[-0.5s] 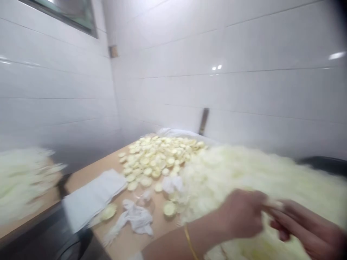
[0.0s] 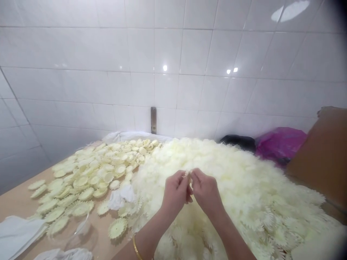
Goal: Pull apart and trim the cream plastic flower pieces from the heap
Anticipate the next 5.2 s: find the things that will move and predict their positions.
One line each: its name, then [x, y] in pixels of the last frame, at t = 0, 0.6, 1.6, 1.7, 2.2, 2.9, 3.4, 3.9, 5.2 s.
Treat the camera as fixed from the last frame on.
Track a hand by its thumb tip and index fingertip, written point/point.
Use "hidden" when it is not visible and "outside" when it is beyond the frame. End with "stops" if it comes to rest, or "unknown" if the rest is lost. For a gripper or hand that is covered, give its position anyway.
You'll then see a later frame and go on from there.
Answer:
left hand: [189, 177]/[190, 185] [189, 179]/[194, 185] [184, 174]/[188, 180] [184, 174]/[187, 181] [183, 169]/[185, 167] [188, 174]/[188, 182] [186, 170]/[194, 185] [190, 172]/[194, 184] [187, 173]/[188, 171]
right hand: [193, 175]/[194, 186] [191, 180]/[189, 183] [189, 180]/[187, 186] [188, 181]/[185, 186] [194, 174]/[194, 177] [192, 174]/[190, 172] [193, 180]/[190, 182] [194, 181]/[191, 186] [191, 171]/[191, 177]

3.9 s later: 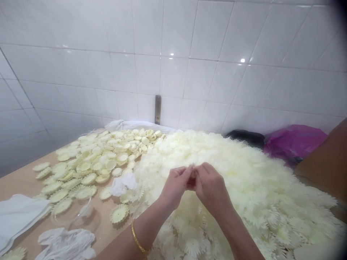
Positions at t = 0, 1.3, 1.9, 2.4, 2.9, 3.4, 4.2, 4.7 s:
stack of cream plastic flower pieces: [193, 172] [189, 166] [183, 169] [185, 173] [182, 174] [187, 174] [187, 174] [189, 169]
left hand: [195, 165]/[198, 177] [191, 165]/[192, 164] [192, 167]/[192, 166] [186, 173]/[188, 164] [190, 165]/[189, 170] [192, 166]/[191, 175] [191, 165]/[190, 175] [192, 168]/[187, 177]
right hand: [198, 174]/[194, 179] [195, 164]/[195, 170] [193, 163]/[195, 171] [209, 156]/[210, 164] [202, 164]/[194, 161] [191, 166]/[190, 172] [193, 162]/[197, 173] [194, 162]/[198, 173]

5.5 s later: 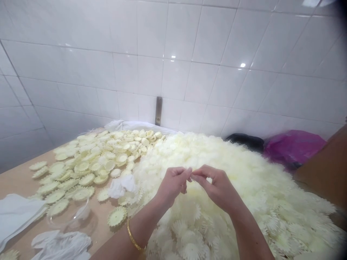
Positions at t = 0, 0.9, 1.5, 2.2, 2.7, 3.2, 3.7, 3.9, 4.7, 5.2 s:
stack of cream plastic flower pieces: [188, 178] [178, 184] [187, 172] [186, 176] [190, 179] [191, 177] [188, 176] [190, 178] [193, 181] [187, 189]
left hand: [193, 168]/[191, 182] [182, 160]/[186, 173] [187, 163]/[190, 169] [191, 168]/[185, 183] [188, 165]/[183, 188] [197, 174]/[195, 173] [189, 178]/[189, 171] [191, 178]/[188, 171] [193, 177]/[193, 168] [194, 180]/[192, 174]
right hand: [195, 173]/[191, 181] [204, 164]/[203, 171] [195, 170]/[192, 174] [194, 176]/[191, 184] [197, 179]/[197, 188] [197, 173]/[197, 179] [197, 168]/[195, 171] [194, 170]/[194, 175] [234, 156]/[233, 168] [204, 164]/[202, 168]

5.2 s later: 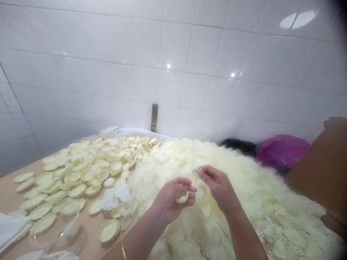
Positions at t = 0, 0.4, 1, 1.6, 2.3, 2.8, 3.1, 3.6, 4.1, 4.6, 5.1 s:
stack of cream plastic flower pieces: [183, 197] [183, 186] [187, 187] [184, 190] [183, 190] [183, 191] [183, 192] [182, 191] [182, 192] [184, 191] [186, 191]
left hand: [190, 188]/[188, 181] [188, 176]/[185, 184] [192, 180]/[189, 187] [191, 181]/[187, 187] [188, 175]/[187, 188] [190, 180]/[190, 189] [188, 178]/[191, 188] [189, 181]/[188, 187] [190, 178]/[188, 189] [190, 182]/[190, 188] [194, 184]/[192, 191]
right hand: [199, 171]/[198, 175] [198, 175]/[192, 176] [193, 174]/[196, 185] [195, 175]/[194, 183] [193, 182]/[189, 187] [194, 181]/[194, 193] [195, 181]/[194, 193] [198, 178]/[194, 185] [194, 182]/[188, 188] [198, 177]/[195, 182] [194, 182]/[192, 188]

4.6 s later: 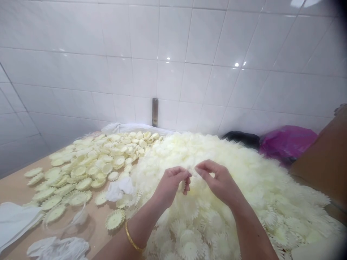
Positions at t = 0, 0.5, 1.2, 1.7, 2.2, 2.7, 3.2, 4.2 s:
left hand: [191, 174]/[191, 179] [194, 175]/[192, 182] [189, 176]/[188, 181] [185, 172]/[184, 175] [186, 165]/[188, 176] [186, 166]/[183, 178] [188, 167]/[185, 178] [189, 169]/[183, 180]
right hand: [198, 168]/[196, 174] [194, 173]/[192, 179] [210, 163]/[210, 168] [208, 162]/[208, 168] [188, 173]/[182, 177] [193, 170]/[191, 174] [195, 167]/[198, 178] [193, 172]/[189, 180]

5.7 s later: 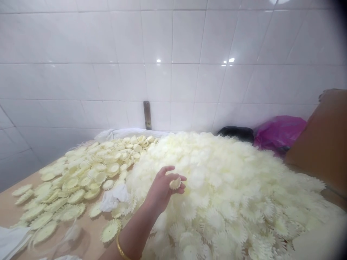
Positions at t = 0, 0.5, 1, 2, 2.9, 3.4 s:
stack of cream plastic flower pieces: [175, 183] [181, 181] [176, 176] [178, 176] [181, 176] [181, 174]
left hand: [178, 176]/[174, 168] [184, 182]/[181, 170] [184, 173]/[182, 182] [183, 171]/[180, 182] [184, 173]/[179, 179] [180, 169]/[179, 181]

